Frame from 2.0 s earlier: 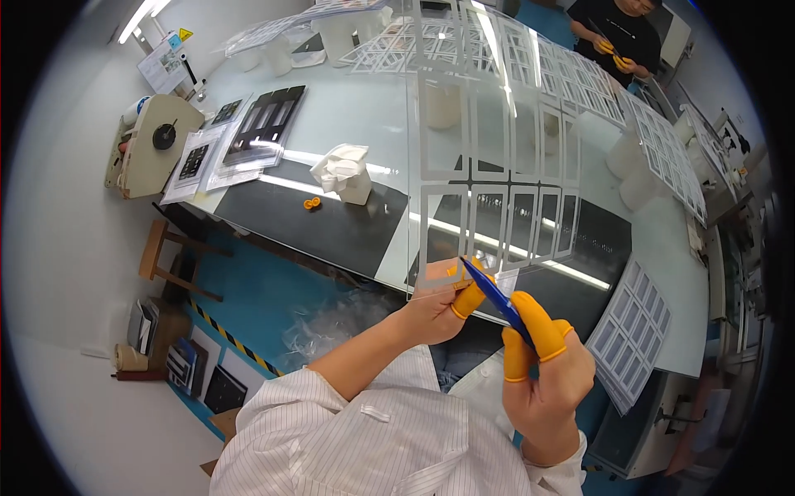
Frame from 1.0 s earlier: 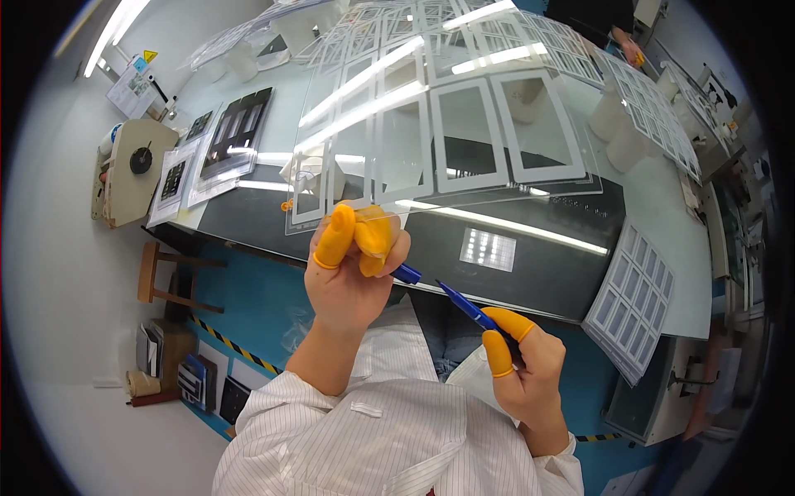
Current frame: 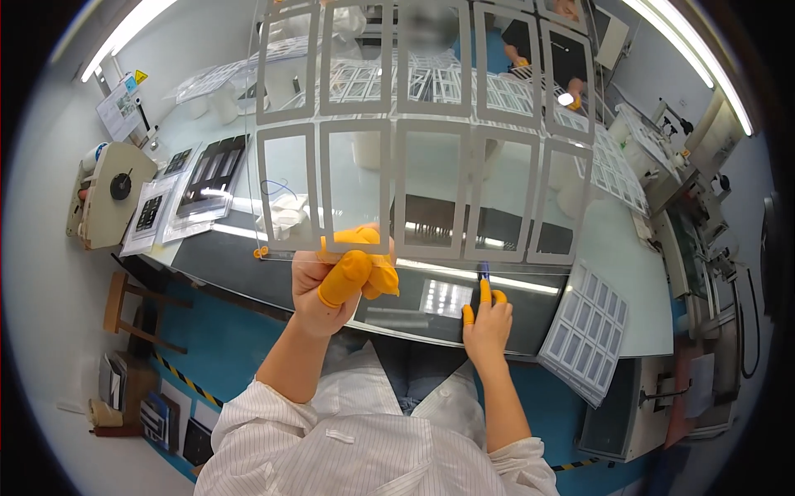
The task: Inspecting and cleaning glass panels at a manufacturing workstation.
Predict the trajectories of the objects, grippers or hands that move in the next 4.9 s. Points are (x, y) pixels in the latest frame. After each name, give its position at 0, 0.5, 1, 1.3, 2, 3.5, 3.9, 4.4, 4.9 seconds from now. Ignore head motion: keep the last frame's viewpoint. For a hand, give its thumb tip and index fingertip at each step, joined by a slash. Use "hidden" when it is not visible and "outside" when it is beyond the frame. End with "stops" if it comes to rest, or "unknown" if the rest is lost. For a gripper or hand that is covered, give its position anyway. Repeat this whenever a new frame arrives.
clear glass panel with white printed frames: (429, 124) (476, 79) (488, 151) (490, 169) (495, 191) (521, 216) (523, 233) (481, 271) (499, 303)
left hand: (347, 278)/(369, 259) (352, 298)/(383, 273) (380, 345)/(390, 335) (374, 332)/(388, 324) (386, 330)/(398, 330) (420, 343)/(424, 345) (487, 353)/(467, 350) (432, 370)/(431, 372) (428, 397)/(427, 398)
right hand: (473, 308)/(490, 288) (511, 293)/(528, 280) (674, 276)/(667, 249) (647, 302)/(665, 287) (649, 335)/(667, 319) (640, 296)/(635, 285) (552, 294)/(561, 291) (599, 302)/(605, 288) (606, 340)/(600, 325)

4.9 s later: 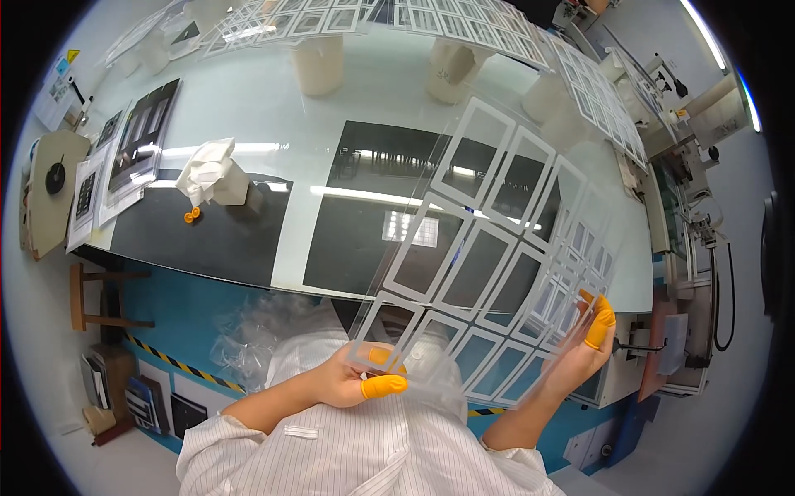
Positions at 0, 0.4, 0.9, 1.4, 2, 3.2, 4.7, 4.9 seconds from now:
clear glass panel with white printed frames: (484, 267) (501, 267) (503, 267) (506, 268) (492, 265) (353, 226) (299, 174) (288, 170)
stack of glass panels with white frames: (288, 19) (288, 19) (288, 19) (288, 19) (288, 19) (288, 19) outside (284, 5)
left hand: (400, 390)/(399, 387) (412, 390)/(409, 382) (413, 386)/(409, 377) (404, 377)/(404, 375) (398, 362)/(394, 361) (303, 325)/(316, 326) (266, 282)/(279, 289) (250, 253)/(268, 268)
right hand: (608, 319)/(600, 298) (612, 331)/(612, 310) (615, 339)/(617, 316) (616, 340)/(617, 315) (604, 322)/(599, 303) (334, 49)/(319, 68) outside (346, 6)/(343, 8)

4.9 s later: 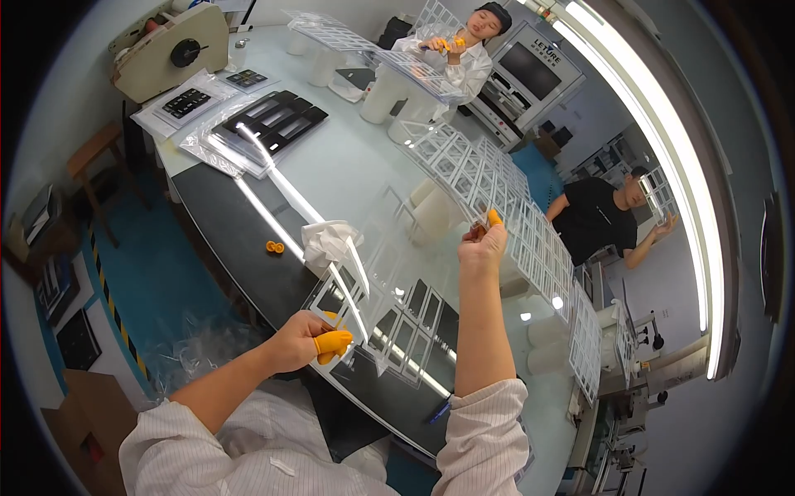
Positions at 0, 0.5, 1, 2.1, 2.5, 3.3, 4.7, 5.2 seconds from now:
clear glass panel with white printed frames: (391, 298) (387, 303) (383, 276) (469, 174) (464, 214) stops
stack of glass panels with white frames: (460, 170) (454, 174) (468, 169) (470, 174) (456, 173) (464, 214) stops
left hand: (346, 338)/(343, 354) (335, 354)/(332, 365) (329, 336)/(330, 349) (436, 207)/(431, 218) (384, 361)/(374, 373) (346, 306)/(358, 324) (333, 421)/(344, 395) (270, 259)/(272, 240)
right hand: (493, 212)/(489, 211) (485, 217)/(480, 220) (493, 217)/(488, 217) (504, 215)/(499, 215) (503, 220)/(490, 225) (469, 444)/(474, 437) (333, 408)/(343, 403) (377, 398)/(380, 388)

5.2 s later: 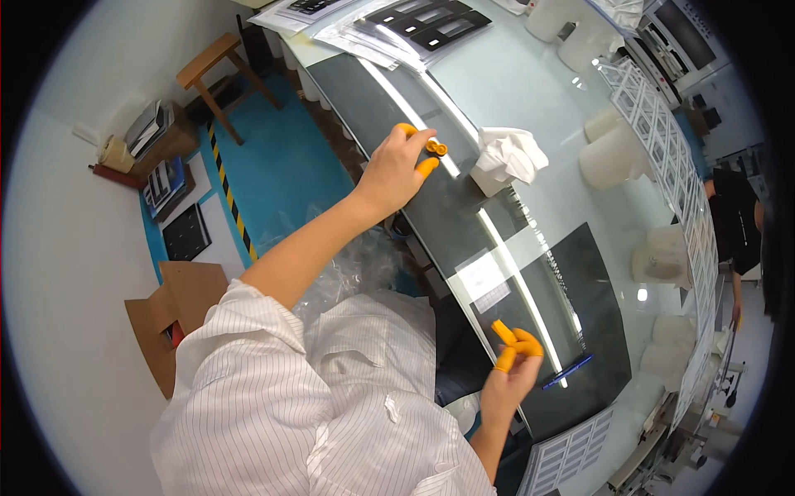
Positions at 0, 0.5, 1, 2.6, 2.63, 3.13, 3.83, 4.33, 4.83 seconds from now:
rolled orange finger cots: (436, 148) (447, 216) hidden hidden hidden hidden hidden hidden hidden
crumpled clear plastic film: hidden hidden hidden (398, 294) (402, 295) (417, 297) (420, 297) (422, 294) (466, 302)
left hand: (430, 160)/(435, 139) (444, 222)/(446, 215) (466, 352)/(478, 341) (398, 273)/(394, 258) (400, 274)/(397, 260) (400, 259)/(412, 259) (392, 276)/(407, 268) (398, 274)/(410, 272) (430, 327)/(446, 311)
right hand: (509, 348)/(517, 338) (485, 349)/(494, 336) (474, 357)/(487, 347) (378, 371)/(381, 354) (380, 368)/(383, 352) (396, 357)/(400, 346) (404, 351)/(407, 344) (403, 347)/(405, 342) (430, 341)/(439, 326)

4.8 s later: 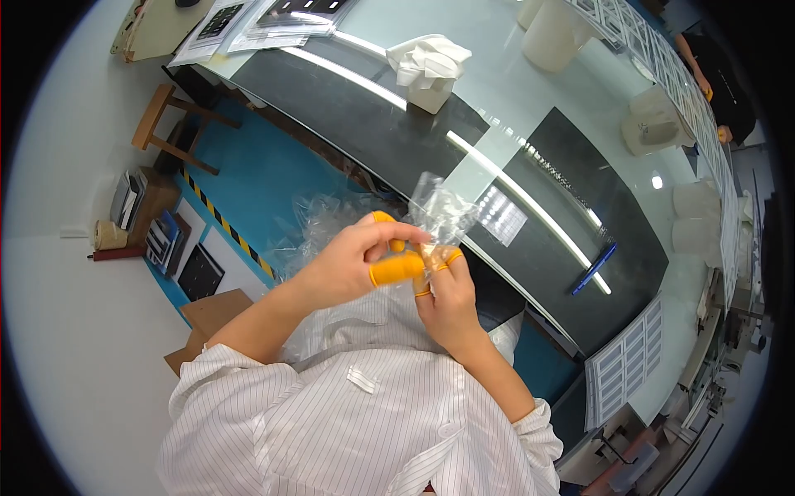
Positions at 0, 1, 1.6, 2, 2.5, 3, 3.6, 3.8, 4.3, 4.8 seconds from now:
crumpled clear plastic film: (441, 221) (479, 222) (509, 251) (460, 237) (423, 204) (398, 318) (376, 259) hidden hidden hidden
left hand: (406, 256)/(420, 235) (428, 240)/(448, 238) (474, 280)/(476, 233) (448, 244)/(459, 227) (416, 220)/(426, 215) (427, 282)/(439, 279) (368, 258)/(370, 234) (333, 262)/(332, 258) (382, 309)/(380, 308) (392, 289)/(388, 290)
right hand: (423, 275)/(423, 255) (474, 268)/(480, 247) (478, 273)/(488, 258) (480, 276)/(462, 249) (466, 289)/(475, 256) (402, 313)/(413, 278) (409, 291)/(422, 262) (433, 292)/(443, 267) (441, 306)/(447, 289) (478, 305)/(486, 292)

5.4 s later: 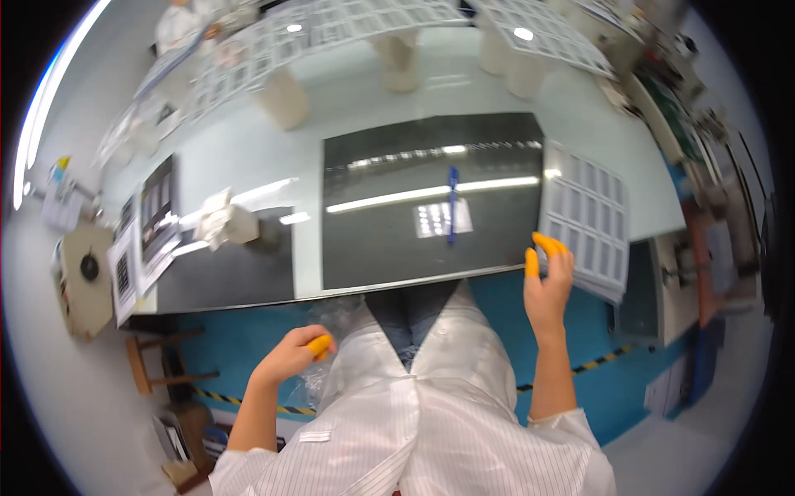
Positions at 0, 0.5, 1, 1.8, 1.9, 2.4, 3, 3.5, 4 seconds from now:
left hand: (324, 349)/(330, 356) (343, 387)/(339, 379) (319, 349)/(316, 342) (330, 382)/(331, 371) (329, 386)/(330, 376) (385, 356)/(396, 333) (460, 358)/(466, 347) (503, 395)/(508, 389) (527, 359)/(528, 353)
right hand: (535, 253)/(539, 239) (450, 284)/(447, 265) (407, 327)/(410, 316) (471, 383)/(470, 374) (474, 383)/(475, 377) (487, 392)/(490, 389) (496, 388)/(499, 377) (518, 392)/(516, 394) (511, 367)/(509, 365)

